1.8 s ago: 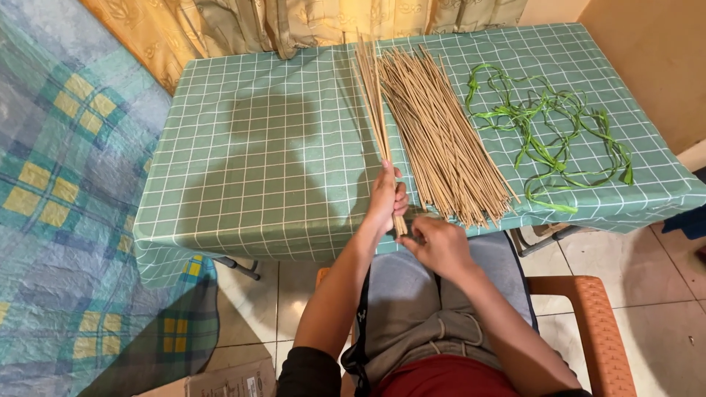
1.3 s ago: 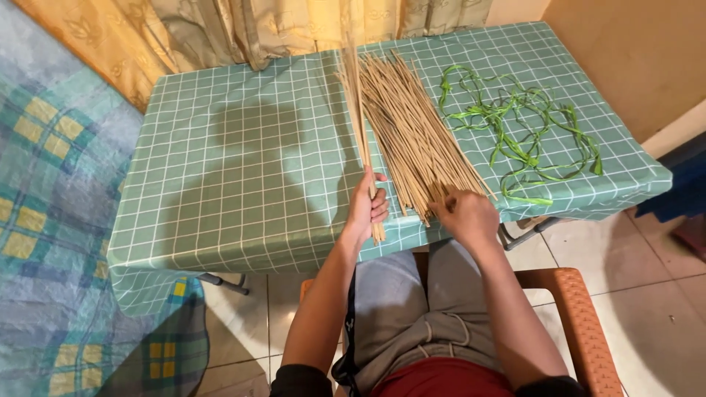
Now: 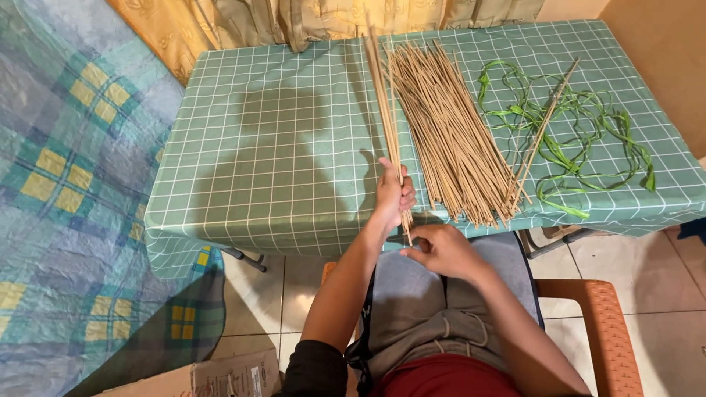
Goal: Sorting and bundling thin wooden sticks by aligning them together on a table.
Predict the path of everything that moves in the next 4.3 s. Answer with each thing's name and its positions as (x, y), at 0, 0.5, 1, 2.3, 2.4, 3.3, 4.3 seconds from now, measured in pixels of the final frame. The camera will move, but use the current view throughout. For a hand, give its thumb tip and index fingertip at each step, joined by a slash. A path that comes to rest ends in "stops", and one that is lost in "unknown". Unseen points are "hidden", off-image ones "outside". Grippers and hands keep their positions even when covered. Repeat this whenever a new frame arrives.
left hand: (378, 158)/(404, 174) (380, 159)/(407, 175) (381, 159)/(407, 175) (396, 155)/(405, 171) stops
right hand: (406, 251)/(411, 245) (417, 225)/(426, 222) (506, 174)/(513, 181) (406, 266)/(419, 253) (409, 276)/(419, 262) (408, 262)/(417, 241) (421, 241)/(422, 219)

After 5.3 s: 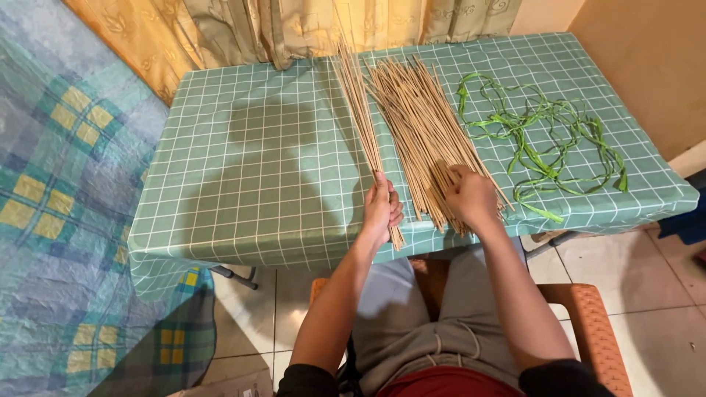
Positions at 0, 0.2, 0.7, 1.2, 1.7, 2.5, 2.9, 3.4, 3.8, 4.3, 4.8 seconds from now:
bundle of thin wooden sticks: (370, 146) (369, 146) (375, 139) (362, 151) (359, 152) (356, 159) (364, 154) (368, 149) (368, 147) (370, 144) (362, 149)
left hand: (374, 174)/(390, 189) (375, 173)/(391, 189) (411, 179)/(399, 184) (387, 174)/(382, 183) (387, 174)/(383, 187) (380, 174)/(380, 188) (379, 172)/(386, 186) (366, 172)/(390, 186) (373, 172)/(391, 185) (401, 174)/(397, 188) (375, 172)/(388, 187)
right hand: (451, 192)/(448, 175) (469, 183)/(471, 159) (405, 220)/(399, 207) (412, 244)/(409, 228) (410, 248)/(413, 234) (411, 235)/(409, 235) (408, 235)/(410, 230) (471, 189)/(474, 188) (457, 185)/(457, 192) (397, 225)/(396, 210) (403, 271)/(401, 240)

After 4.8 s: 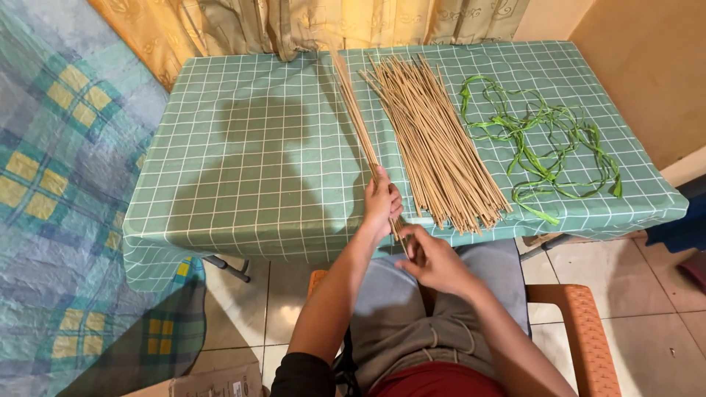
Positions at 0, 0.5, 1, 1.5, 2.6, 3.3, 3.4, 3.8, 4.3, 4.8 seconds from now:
bundle of thin wooden sticks: (365, 143) (365, 146) (374, 141) (374, 143) (372, 137) (371, 146) (371, 146) (383, 146) stops
left hand: (377, 166)/(389, 183) (380, 165)/(387, 184) (390, 166)/(393, 185) (390, 166)/(392, 185) (391, 167)/(392, 185) (378, 166)/(391, 183) (379, 165)/(390, 183) (399, 169)/(397, 190) stops
right hand: (400, 265)/(400, 235) (407, 265)/(410, 247) (398, 245)/(407, 239) (468, 185)/(476, 182) (399, 233)/(396, 236) (399, 266)/(393, 222) (400, 260)/(395, 221) (405, 255)/(403, 219) (451, 197)/(457, 202) (478, 181)/(477, 181)

